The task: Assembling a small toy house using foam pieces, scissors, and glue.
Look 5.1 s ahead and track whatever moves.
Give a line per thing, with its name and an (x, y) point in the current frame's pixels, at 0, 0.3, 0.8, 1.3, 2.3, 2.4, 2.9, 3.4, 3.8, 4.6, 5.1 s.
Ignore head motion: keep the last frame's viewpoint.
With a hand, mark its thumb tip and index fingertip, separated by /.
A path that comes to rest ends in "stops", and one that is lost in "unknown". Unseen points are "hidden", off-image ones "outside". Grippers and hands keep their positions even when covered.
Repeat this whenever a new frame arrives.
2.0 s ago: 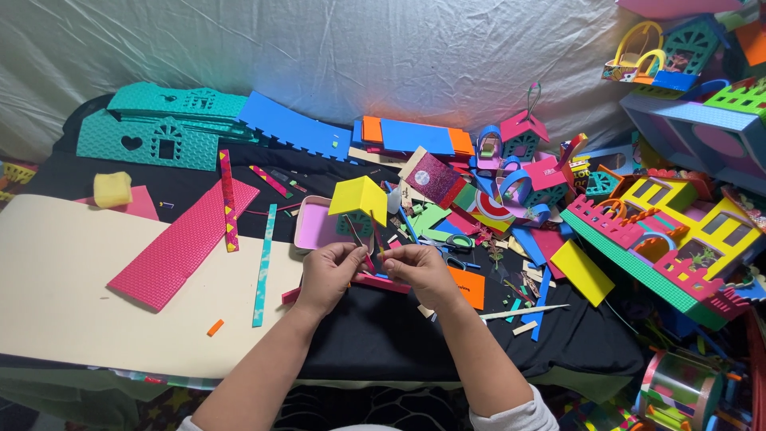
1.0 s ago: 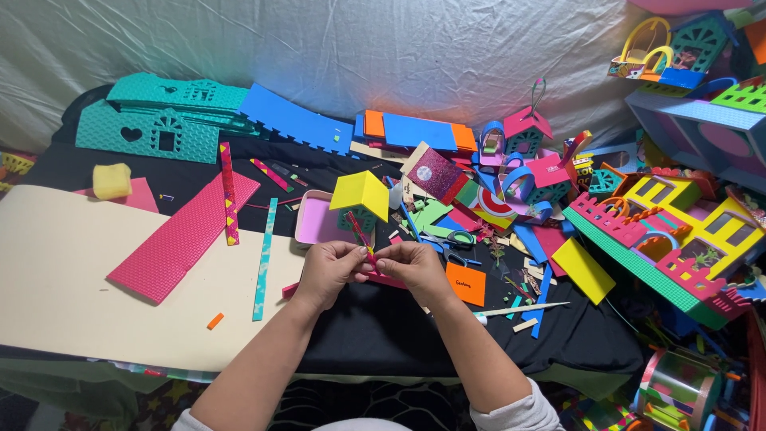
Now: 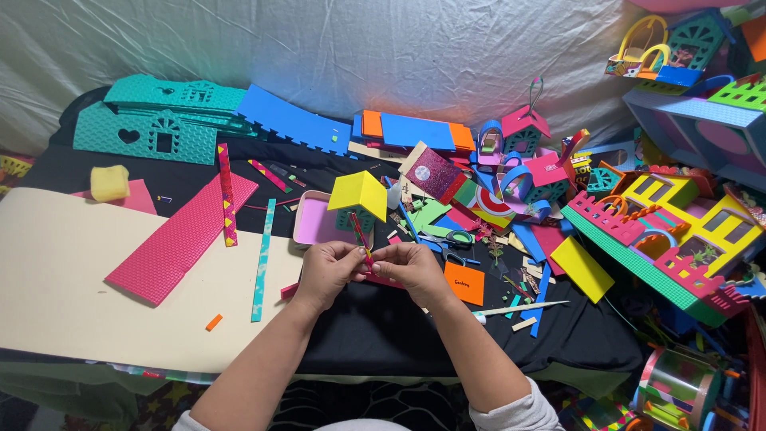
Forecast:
pink patterned foam strip: (361, 239) (361, 246) (358, 248) (364, 257) (359, 236) (359, 243) (352, 239) (355, 239) (353, 238) stops
dark-handled scissors: (451, 239) (451, 239) (451, 239) (451, 239) (451, 239) (451, 239) (447, 245) (448, 241) (457, 247) (380, 275) (377, 277)
thin patterned foam offcut: (358, 227) (406, 221) (406, 222) (399, 231) hidden hidden (398, 235) stops
left hand: (364, 248)/(367, 249) (362, 247)/(366, 256) (360, 248)/(363, 258) (366, 257)/(370, 266) (370, 251)/(373, 247) (366, 247)/(368, 249) (360, 246)/(360, 251) (361, 245)/(365, 257) (360, 244)/(363, 254) (357, 238)/(359, 246) (357, 239)/(358, 245)
right hand: (365, 270)/(369, 255) (418, 236)/(417, 227) (421, 242)/(420, 234) (411, 230)/(410, 231) (385, 252)/(387, 246) (374, 261)/(378, 254) (450, 251)/(447, 244) (457, 256)/(456, 240) (465, 264)/(462, 249) (379, 296)/(382, 273) (371, 299)/(374, 277)

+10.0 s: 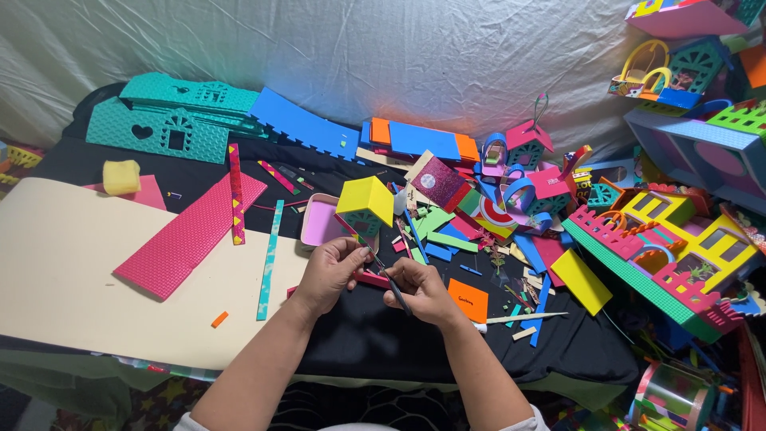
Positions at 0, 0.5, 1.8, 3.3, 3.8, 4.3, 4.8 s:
pink patterned foam strip: (356, 236) (354, 236) (359, 246) (359, 247) (363, 252) stops

